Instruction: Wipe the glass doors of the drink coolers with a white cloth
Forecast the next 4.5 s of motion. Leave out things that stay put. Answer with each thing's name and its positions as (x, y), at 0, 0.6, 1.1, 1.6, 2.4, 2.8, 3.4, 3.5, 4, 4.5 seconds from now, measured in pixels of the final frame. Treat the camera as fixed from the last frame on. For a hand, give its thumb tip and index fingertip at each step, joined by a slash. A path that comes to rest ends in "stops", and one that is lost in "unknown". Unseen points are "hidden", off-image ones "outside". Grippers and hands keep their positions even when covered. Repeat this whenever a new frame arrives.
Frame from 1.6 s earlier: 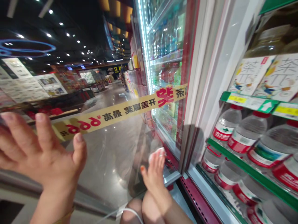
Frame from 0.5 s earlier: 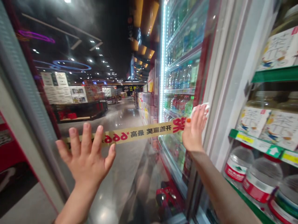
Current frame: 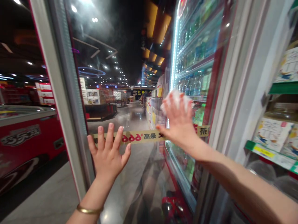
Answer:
white cloth: (177, 103) (116, 144) (100, 148) (166, 128) (189, 172) (195, 187) (180, 190) (149, 183) (153, 153) (141, 154)
left hand: (129, 141)/(121, 127) (113, 169)/(96, 156) (108, 176)/(89, 162) (123, 147)/(115, 133) (123, 150)/(113, 134) (123, 150)/(113, 133) (123, 148)/(115, 133) stops
right hand: (162, 123)/(169, 102) (122, 159)/(110, 144) (105, 167)/(92, 151) (157, 145)/(160, 126) (168, 174)/(183, 166) (176, 187)/(184, 173) (163, 193)/(171, 177) (144, 196)/(149, 177) (147, 169)/(146, 150) (137, 174)/(131, 154)

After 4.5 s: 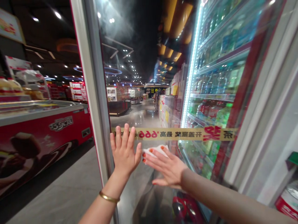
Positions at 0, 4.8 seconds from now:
left hand: (139, 143)/(134, 129) outside

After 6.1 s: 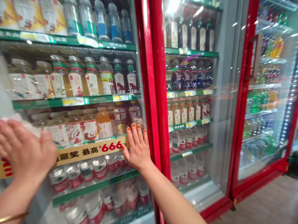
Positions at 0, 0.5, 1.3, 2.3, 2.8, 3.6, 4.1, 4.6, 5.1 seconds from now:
white cloth: hidden hidden (7, 195) (25, 190) (3, 180) outside (15, 168) (65, 167) (12, 157)
right hand: (122, 145)/(127, 128) (123, 147)/(125, 132) (132, 167)/(128, 158) unknown

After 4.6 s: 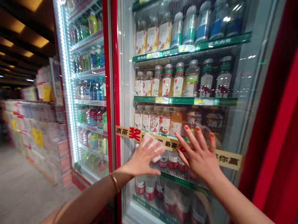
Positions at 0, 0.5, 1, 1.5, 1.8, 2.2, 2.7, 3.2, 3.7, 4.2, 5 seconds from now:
white cloth: (152, 147) (134, 128) (131, 118) (166, 132) (158, 113) (177, 104) (215, 129) (130, 148) (131, 145) (122, 148) (149, 177)
left hand: (153, 162)/(154, 139) (149, 142)/(146, 123) (152, 134)/(142, 115) (174, 153)/(171, 126) (178, 137)/(169, 109) (192, 140)/(195, 110) (213, 145)/(230, 137) (143, 154)/(130, 143) (148, 155)/(139, 140) (133, 154)/(123, 143) (154, 178)/(147, 161)
right hand: (177, 151)/(178, 136) (175, 146)/(174, 132) (174, 147)/(177, 130) (187, 148)/(193, 131) (188, 147)/(208, 131) (190, 148)/(211, 135) (213, 158)/(240, 148) (196, 150)/(196, 135) (197, 153)/(197, 139) (194, 167)/(196, 154) (193, 176)/(198, 166)

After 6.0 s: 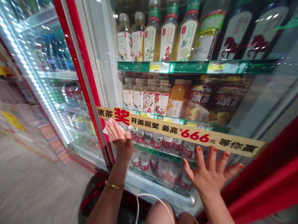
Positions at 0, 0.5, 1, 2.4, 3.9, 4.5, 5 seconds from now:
white cloth: (119, 132) (124, 127) (140, 134) (133, 141) (152, 134) (127, 116) (119, 127)
right hand: (184, 159)/(198, 151) (186, 157)/(201, 148) (186, 156)/(199, 147) (185, 157)/(199, 149) (183, 155)/(193, 145) (184, 156)/(197, 147) (185, 157)/(200, 149)

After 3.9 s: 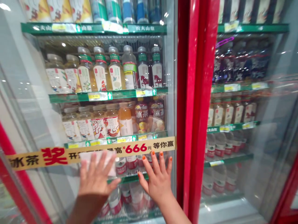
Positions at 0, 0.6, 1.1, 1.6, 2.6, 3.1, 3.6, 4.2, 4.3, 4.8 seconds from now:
white cloth: (98, 162) (62, 153) (54, 171) (47, 188) (74, 186) (128, 187) (189, 186) (164, 140) (154, 146) (137, 136)
left hand: (115, 171)/(109, 153) (91, 159)/(74, 144) unknown
right hand: (139, 170)/(141, 157) (140, 170)/(143, 157) (140, 171)/(144, 158) (141, 171)/(144, 158) (144, 172)/(145, 159) (155, 197)/(155, 177) (174, 188)/(190, 168) (143, 162)/(150, 142) (137, 171)/(143, 148) (125, 161)/(126, 136)

